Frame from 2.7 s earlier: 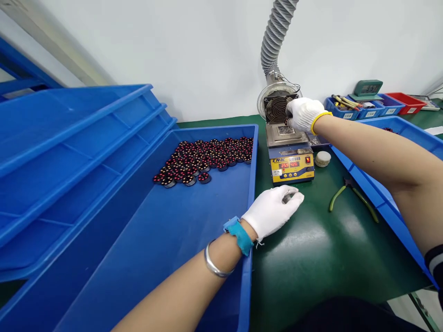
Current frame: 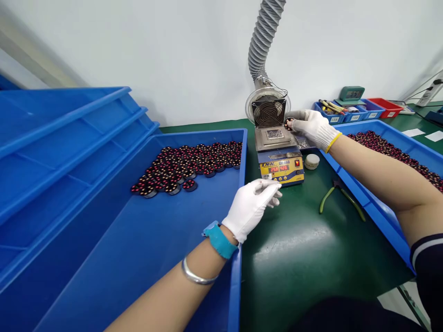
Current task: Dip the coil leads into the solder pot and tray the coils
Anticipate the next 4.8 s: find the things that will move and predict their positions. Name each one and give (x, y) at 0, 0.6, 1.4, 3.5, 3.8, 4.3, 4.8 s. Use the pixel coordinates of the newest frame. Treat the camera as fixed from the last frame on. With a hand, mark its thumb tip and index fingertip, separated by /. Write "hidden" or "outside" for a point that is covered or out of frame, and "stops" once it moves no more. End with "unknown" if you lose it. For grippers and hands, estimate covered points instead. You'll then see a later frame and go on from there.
black toroidal coil with red and copper windings: hidden (312, 156) (288, 189) hidden (279, 127) (280, 126) (315, 129)
left hand: (281, 184)/(280, 187) (295, 198)/(281, 183) (283, 202)/(283, 213) (286, 207)/(290, 209) (288, 208)/(291, 210) (288, 200)/(287, 195) (282, 189)/(279, 186)

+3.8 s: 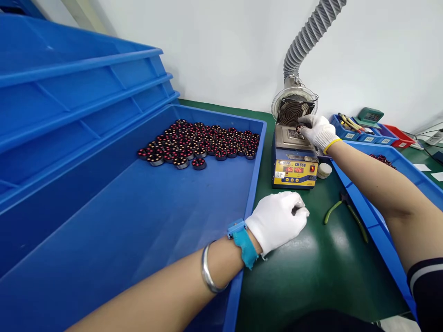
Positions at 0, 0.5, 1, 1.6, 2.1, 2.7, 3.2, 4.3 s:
black toroidal coil with red and copper windings: (301, 130) (306, 128) (340, 140) (367, 175) hidden hidden hidden hidden
black toroidal coil with red and copper windings: (199, 163) (199, 163) (199, 163) (199, 163) (199, 163) hidden hidden (285, 186)
left hand: (302, 210)/(304, 213) (303, 202)/(302, 198) (300, 190)/(295, 187) (308, 194)/(297, 191) (308, 198)/(299, 196) (221, 166)/(210, 152) (230, 149)/(222, 156) (307, 187)/(296, 180)
right hand: (300, 128)/(299, 120) (304, 129)/(302, 120) (340, 140)/(337, 134) (369, 175)/(368, 173) (342, 166)/(342, 164) (303, 221)/(289, 205) (300, 194)/(294, 178) (308, 192)/(296, 184)

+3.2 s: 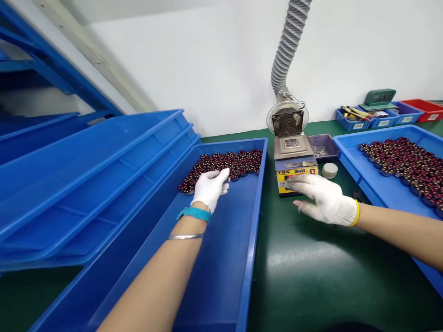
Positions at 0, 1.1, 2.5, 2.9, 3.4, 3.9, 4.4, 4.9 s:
black toroidal coil with red and copper windings: hidden (290, 193) (296, 193) (296, 193) (292, 189) (293, 184) (297, 126) (294, 132)
left hand: (234, 171)/(230, 178) (296, 194)/(290, 188) (293, 208)/(290, 208) (291, 190)/(285, 203) (304, 206)/(296, 217) (297, 192)/(293, 202) (311, 217)/(295, 231) (311, 223)/(298, 236)
right hand: (296, 201)/(288, 186) (302, 198)/(290, 192) (302, 199)/(296, 188) (298, 197)/(295, 190) (297, 192)/(295, 186) (299, 187)/(296, 179) (298, 131)/(298, 124) (296, 137)/(296, 130)

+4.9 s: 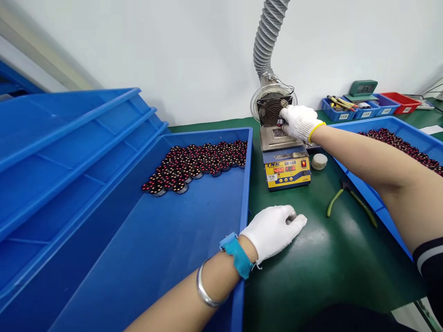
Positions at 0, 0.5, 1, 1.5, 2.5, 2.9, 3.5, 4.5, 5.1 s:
black toroidal coil with red and copper windings: (282, 122) (276, 118) (272, 171) (277, 112) (273, 171) (282, 141) (285, 125) (339, 136) (380, 161)
black toroidal coil with red and copper windings: (180, 187) (180, 187) (180, 187) (180, 187) (180, 187) (180, 187) (180, 187) (180, 187) (207, 180)
left hand: (305, 217)/(292, 232) (295, 193)/(292, 196) (274, 179)/(268, 177) (280, 181)/(276, 178) (277, 184)/(274, 180) (280, 182)/(277, 181) (284, 184)/(282, 186) (245, 165)/(236, 161) unknown
right hand: (285, 126)/(284, 118) (277, 121)/(280, 118) (269, 178)/(264, 166) (287, 120)/(278, 112) (269, 179)/(262, 167) (280, 143)/(280, 137) (284, 123)/(284, 118) (337, 135)/(334, 132) (380, 161)/(378, 158)

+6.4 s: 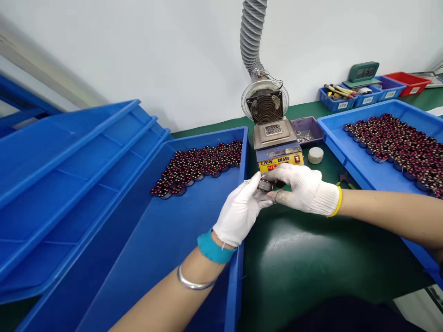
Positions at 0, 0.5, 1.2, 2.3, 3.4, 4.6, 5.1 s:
black toroidal coil with red and copper windings: (265, 185) (263, 185) (271, 186) (274, 174) (272, 178) (269, 116) (265, 106)
left hand: (263, 174)/(268, 178) (277, 191)/(262, 175) (263, 199)/(265, 200) (279, 205)/(273, 204) (265, 181)/(265, 196) (295, 212)/(285, 223) (294, 206)/(289, 209)
right hand: (268, 195)/(264, 180) (281, 179)/(276, 179) (275, 188)/(268, 176) (274, 174)/(272, 169) (274, 182)/(268, 168) (274, 120)/(271, 113) (270, 113)/(268, 105)

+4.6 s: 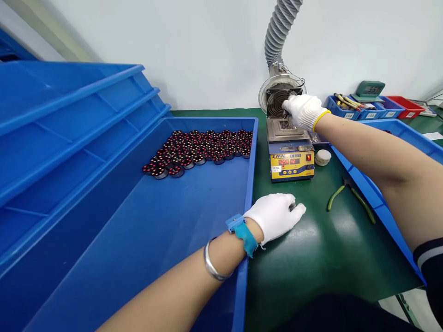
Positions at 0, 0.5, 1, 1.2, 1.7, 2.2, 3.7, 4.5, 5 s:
black toroidal coil with red and copper windings: (286, 113) (287, 102) (275, 150) (278, 148) (284, 167) hidden (293, 120) (353, 152) (388, 171)
left hand: (305, 207)/(292, 217) (305, 201)/(298, 204) (288, 172)/(282, 168) (288, 172)/(282, 167) (286, 171)/(280, 167) (288, 169)/(284, 170) (290, 173)/(288, 174) (294, 172)/(288, 173) (299, 173)/(290, 173)
right hand: (289, 117)/(286, 110) (289, 110)/(286, 102) (276, 147)/(276, 144) (279, 145)/(278, 141) (282, 168)/(275, 165) unknown

